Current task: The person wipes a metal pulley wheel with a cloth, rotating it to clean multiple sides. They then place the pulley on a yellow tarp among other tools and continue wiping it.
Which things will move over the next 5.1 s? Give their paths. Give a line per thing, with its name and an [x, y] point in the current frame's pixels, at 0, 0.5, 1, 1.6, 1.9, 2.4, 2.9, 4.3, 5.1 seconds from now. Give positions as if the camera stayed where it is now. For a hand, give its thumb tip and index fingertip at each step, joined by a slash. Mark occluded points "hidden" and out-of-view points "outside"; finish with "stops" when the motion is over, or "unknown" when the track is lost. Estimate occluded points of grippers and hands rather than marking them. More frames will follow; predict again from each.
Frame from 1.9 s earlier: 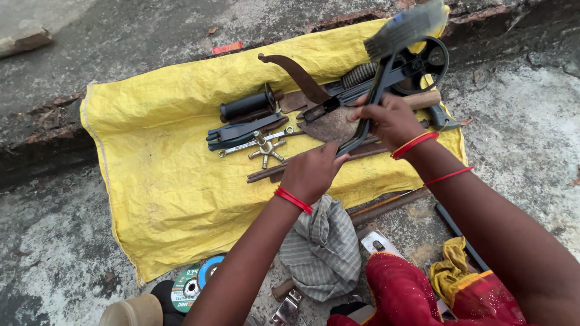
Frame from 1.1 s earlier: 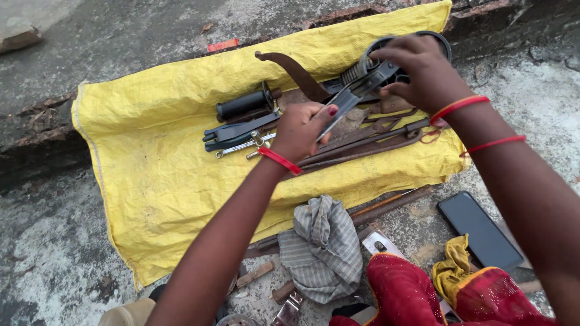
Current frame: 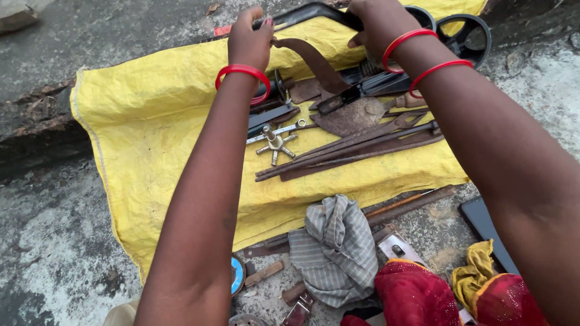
black pulley wheel with bracket arm: [349, 20] [352, 44] [397, 33] [364, 42] [361, 49] [363, 55] [360, 66] stops
left hand: [272, 18]/[266, 13] [265, 42]/[273, 57] [291, 17]/[281, 3] [302, 47]/[288, 26] [302, 50]/[288, 32] [303, 56]/[281, 29] [303, 64]/[283, 32] [327, 154]/[321, 146] [329, 220]/[333, 213]
right hand: [351, 44]/[352, 18] [349, 59]/[349, 37] [384, 25]/[394, 12] [373, 23]/[385, 16] [372, 36]/[370, 41] [381, 49]/[373, 57] [384, 61]/[375, 73] [344, 122]/[344, 125] [352, 231]/[334, 198]

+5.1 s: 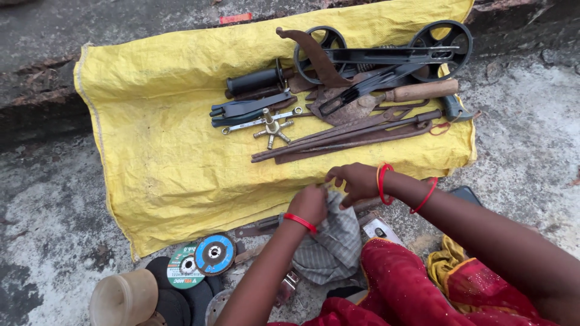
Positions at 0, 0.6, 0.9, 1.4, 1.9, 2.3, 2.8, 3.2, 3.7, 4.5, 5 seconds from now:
grey striped cloth: [330, 235] [356, 136] [358, 136] [367, 139] [366, 145] [363, 147] [362, 147] [368, 149] [373, 144] [365, 138] [389, 117]
silver open-ended wrench: hidden hidden hidden hidden hidden hidden hidden [348, 217] [334, 139] [356, 126] [363, 140]
left hand: [323, 203]/[327, 196] [337, 159]/[341, 149] [350, 182]/[346, 164] [349, 251]/[350, 245] [357, 281]/[359, 274] [363, 273]/[359, 272] [349, 266]/[349, 263] [330, 224]/[326, 218] [330, 162]/[326, 157] [350, 144]/[349, 141] [359, 153]/[360, 146]
right hand: [345, 209]/[329, 180] [369, 148]/[343, 150] [365, 138]/[358, 125] [378, 137]/[372, 117] [374, 145]/[369, 126] [370, 146]/[365, 125] [370, 148]/[364, 130] [378, 147]/[369, 127] [382, 145]/[372, 126] [363, 137]/[352, 135] [393, 102]/[383, 101]

